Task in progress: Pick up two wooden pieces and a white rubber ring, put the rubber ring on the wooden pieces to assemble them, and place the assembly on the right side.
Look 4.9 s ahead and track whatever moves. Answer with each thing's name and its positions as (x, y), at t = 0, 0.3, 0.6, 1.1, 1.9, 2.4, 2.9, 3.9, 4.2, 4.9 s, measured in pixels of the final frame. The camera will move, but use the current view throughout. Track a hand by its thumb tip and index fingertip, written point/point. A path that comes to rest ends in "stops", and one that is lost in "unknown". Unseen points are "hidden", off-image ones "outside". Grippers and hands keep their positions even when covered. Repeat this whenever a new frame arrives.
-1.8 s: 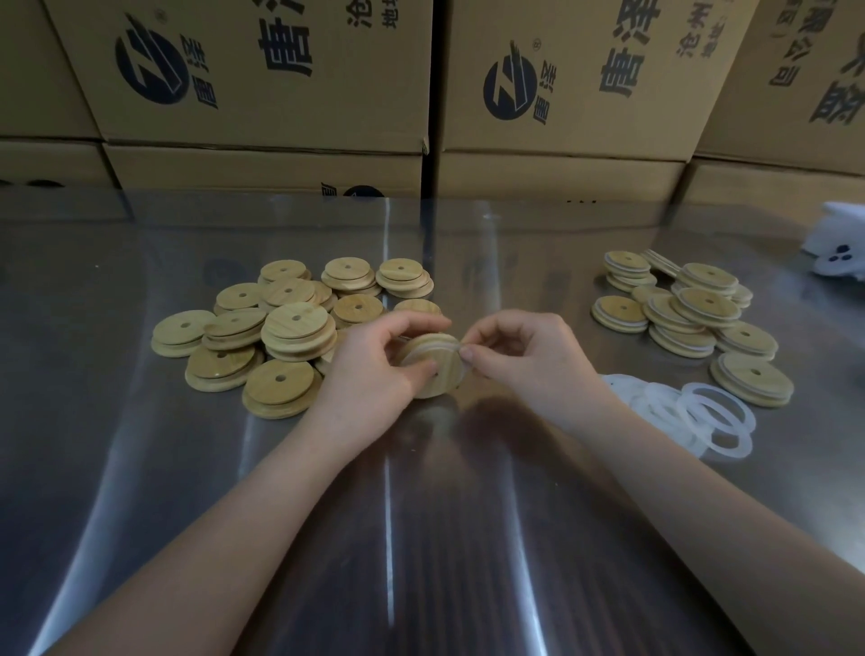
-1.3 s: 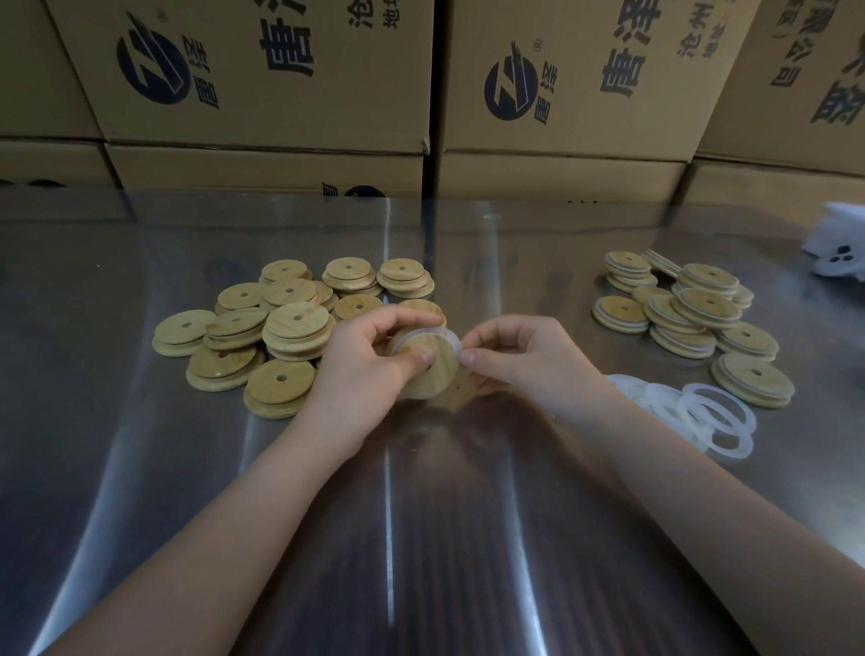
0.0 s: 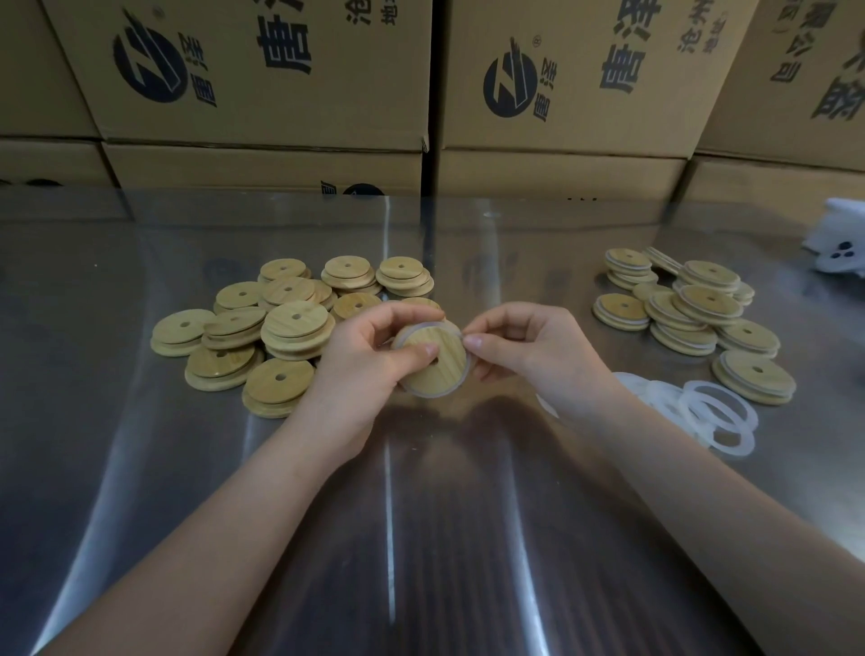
round wooden lid: (434, 358) (436, 355) (437, 349) (452, 329) (450, 333) (443, 350) (434, 342) (443, 325) (443, 312) (463, 303)
white rubber ring: (435, 358) (436, 357) (437, 351) (452, 330) (450, 334) (443, 351) (436, 344) (443, 326) (443, 314) (463, 304)
left hand: (434, 349)/(443, 316) (423, 340)/(439, 312) (425, 333)/(436, 307) (460, 367)/(438, 293) (451, 367)/(441, 288) (443, 357)/(445, 310) (433, 346)/(429, 307) (428, 319)/(432, 315) (416, 307)/(435, 306) (423, 314)/(437, 309)
right hand: (462, 340)/(461, 340) (463, 329)/(460, 318) (461, 337)/(445, 308) (476, 319)/(468, 292) (476, 322)/(470, 307) (475, 329)/(474, 337) (473, 330)/(474, 341) (471, 326)/(458, 328) (485, 310)/(454, 322) (490, 298)/(475, 306)

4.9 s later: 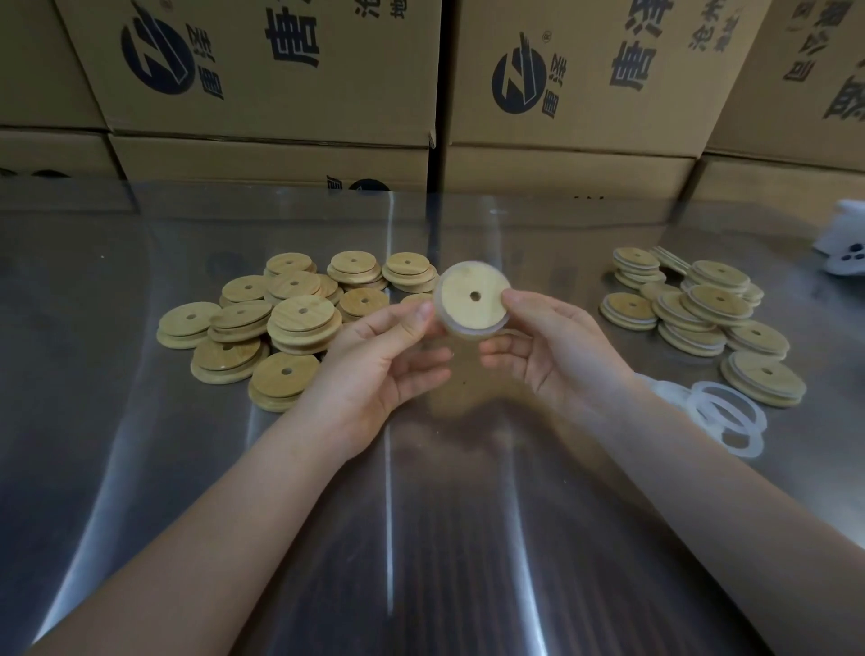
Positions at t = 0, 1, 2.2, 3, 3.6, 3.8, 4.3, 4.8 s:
round wooden lid: (473, 299) (629, 294) hidden (649, 300) stops
white rubber ring: (473, 300) (629, 297) hidden (649, 303) stops
round wooden lid: (304, 317) (304, 317) (304, 317) (306, 314) (317, 311) (335, 296) (406, 320) (432, 336)
white rubber ring: hidden (577, 392) (577, 392) (575, 394) (567, 389) (560, 384) (544, 373) (540, 371)
left hand: (432, 310)/(446, 305) (457, 362)/(477, 360) (380, 310)/(403, 295) (334, 323)/(301, 285) (348, 327)/(319, 270) (363, 320)/(344, 256) (440, 346)/(412, 268) (462, 379)/(443, 311)
right hand: (499, 295)/(484, 303) (631, 315)/(647, 291) (607, 312)/(587, 303) (560, 383)/(547, 381) (551, 365)/(534, 355) (547, 356)/(529, 342) (538, 358)/(513, 339) (526, 350)/(511, 342)

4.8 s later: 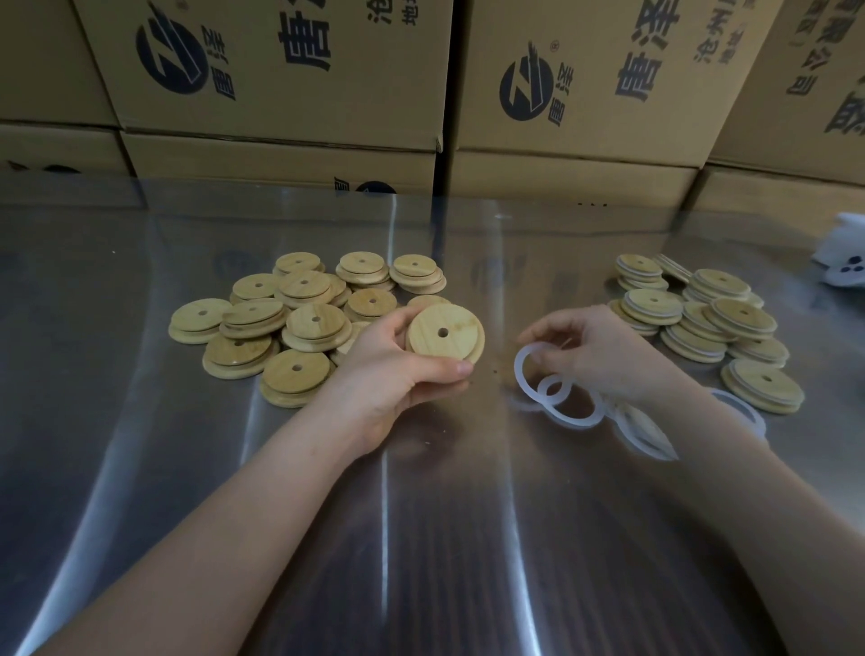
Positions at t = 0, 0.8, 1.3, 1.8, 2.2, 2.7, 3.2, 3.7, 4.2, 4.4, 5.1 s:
round wooden lid: (445, 335) (441, 350) (439, 345) (469, 353) (480, 360) (479, 350) (473, 348) (474, 345) (475, 350) (473, 349) (458, 331)
white rubber ring: (545, 373) (531, 345) (508, 361) (480, 367) (482, 360) (481, 350) (478, 355) (479, 354) (481, 354) (475, 353) (460, 328)
left hand: (470, 379)/(452, 312) (439, 348)/(453, 317) (464, 344)/(451, 298) (484, 367)/(474, 306) (474, 351)/(484, 302) (472, 342)/(483, 316) (472, 324)/(465, 329) (463, 334)/(449, 336) (461, 333)/(489, 306) (474, 343)/(484, 311) (450, 328)/(454, 296)
right hand: (531, 353)/(517, 344) (526, 323)/(530, 322) (503, 330)/(509, 334) (483, 336)/(484, 335) (487, 328)/(486, 327) (499, 320)/(490, 319) (495, 325)/(489, 323) (496, 326)/(490, 316) (500, 325)/(490, 316) (496, 327)/(481, 312) (492, 318)/(488, 307)

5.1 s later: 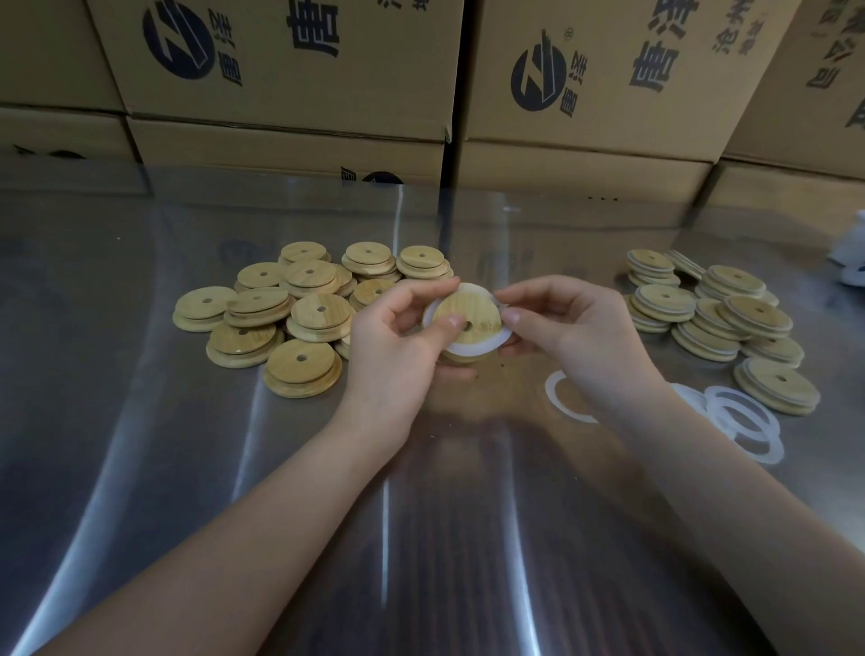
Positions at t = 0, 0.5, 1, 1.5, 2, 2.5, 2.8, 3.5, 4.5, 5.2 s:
round wooden lid: (468, 322) (456, 336) (464, 348) (465, 337) (467, 348) (456, 336) (454, 335) (467, 342) (462, 344) (454, 332)
white rubber ring: (468, 321) (460, 343) (467, 352) (468, 339) (472, 354) (461, 342) (460, 339) (471, 344) (466, 343) (456, 335)
left hand: (458, 320)/(462, 287) (474, 337)/(467, 311) (472, 345)/(488, 306) (467, 330)/(481, 291) (479, 354)/(489, 306) (473, 331)/(473, 296) (464, 329)/(478, 302) (470, 347)/(480, 306) (461, 336)/(491, 296) (468, 352)/(483, 321)
right hand: (501, 311)/(497, 299) (492, 328)/(481, 311) (490, 331)/(501, 323) (501, 324)/(503, 329) (494, 328)/(499, 330) (486, 330)/(488, 328) (493, 326)/(496, 330) (495, 330)/(494, 327) (496, 338)/(500, 336) (486, 335)/(490, 331)

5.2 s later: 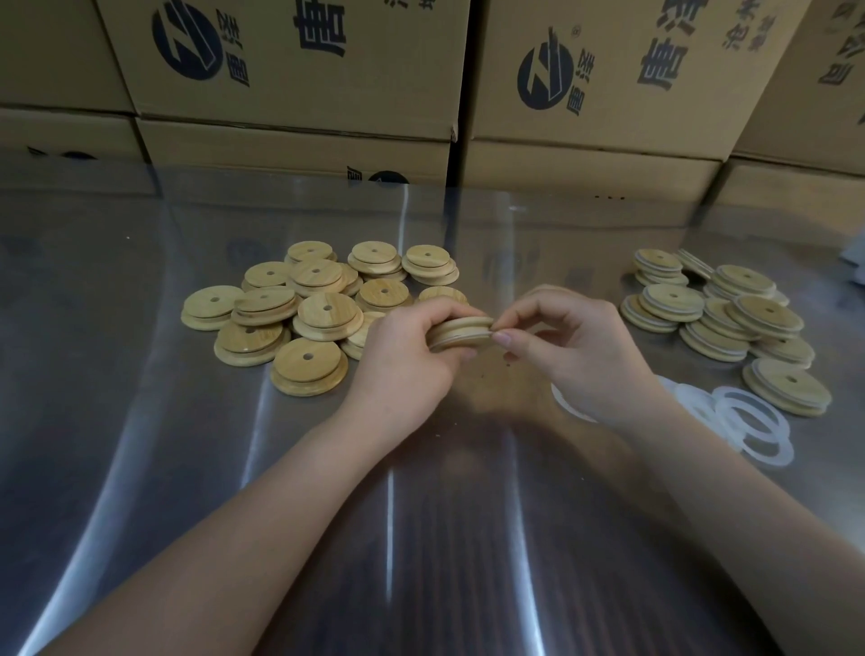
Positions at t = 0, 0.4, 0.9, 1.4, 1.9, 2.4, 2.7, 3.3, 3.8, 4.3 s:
round wooden lid: (459, 331) (461, 331) (466, 337) (466, 340) (482, 335) (494, 313) (499, 303) (489, 306) (503, 317) (591, 314)
white rubber ring: (462, 334) (462, 332) (467, 338) (468, 338) (484, 334) (494, 314) (498, 305) (488, 309) (502, 321) (591, 317)
left hand: (474, 351)/(489, 320) (477, 349)/(490, 319) (500, 356)/(500, 330) (462, 304)/(490, 319) (474, 307)/(499, 307) (490, 338)/(479, 270) (497, 329)/(482, 256) (508, 351)/(487, 262) (481, 340)/(465, 281) (449, 338)/(475, 334)
right hand: (492, 335)/(496, 331) (491, 333)/(494, 327) (503, 346)/(509, 332) (498, 326)/(498, 330) (514, 305)/(512, 323) (525, 289)/(497, 318) (542, 282)/(501, 311) (528, 286)/(487, 309) (519, 308)/(516, 294) (587, 310)/(590, 302)

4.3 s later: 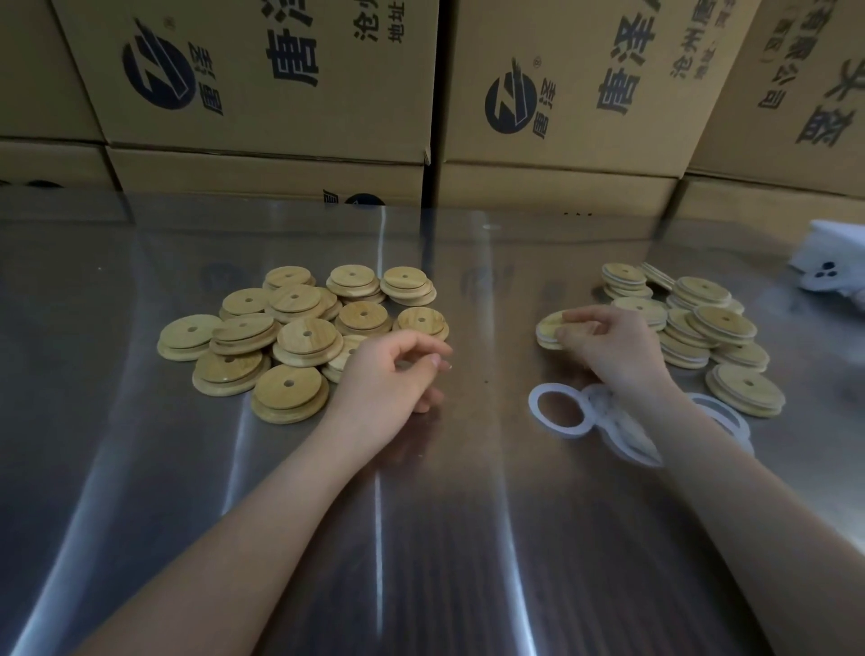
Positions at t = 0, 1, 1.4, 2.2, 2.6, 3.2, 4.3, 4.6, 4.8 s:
round wooden lid: (562, 330) (597, 325) (601, 324) stops
white rubber ring: (562, 333) (597, 327) (601, 327) stops
round wooden lid: (308, 339) (308, 339) (309, 338) (312, 334) (324, 328) (390, 336) (428, 363) (431, 362) (451, 365)
white rubber ring: (561, 408) (561, 408) (561, 408) (561, 412) (550, 413) (522, 402) (483, 392) (482, 391) (460, 386)
left hand: (428, 359)/(452, 354) (416, 351)/(439, 348) (368, 336)/(378, 315) (340, 350)/(315, 318) (347, 346)/(321, 296) (418, 351)/(381, 292) (426, 356)/(433, 322) (428, 321)/(441, 325) (466, 355)/(461, 327)
right hand: (559, 325)/(561, 318) (602, 333)/(599, 313) (612, 336)/(609, 307) (550, 389)/(538, 389) (539, 388)/(530, 385) (517, 367)/(502, 376) (480, 365)/(478, 369) (473, 361)/(472, 363) (468, 362)/(472, 357)

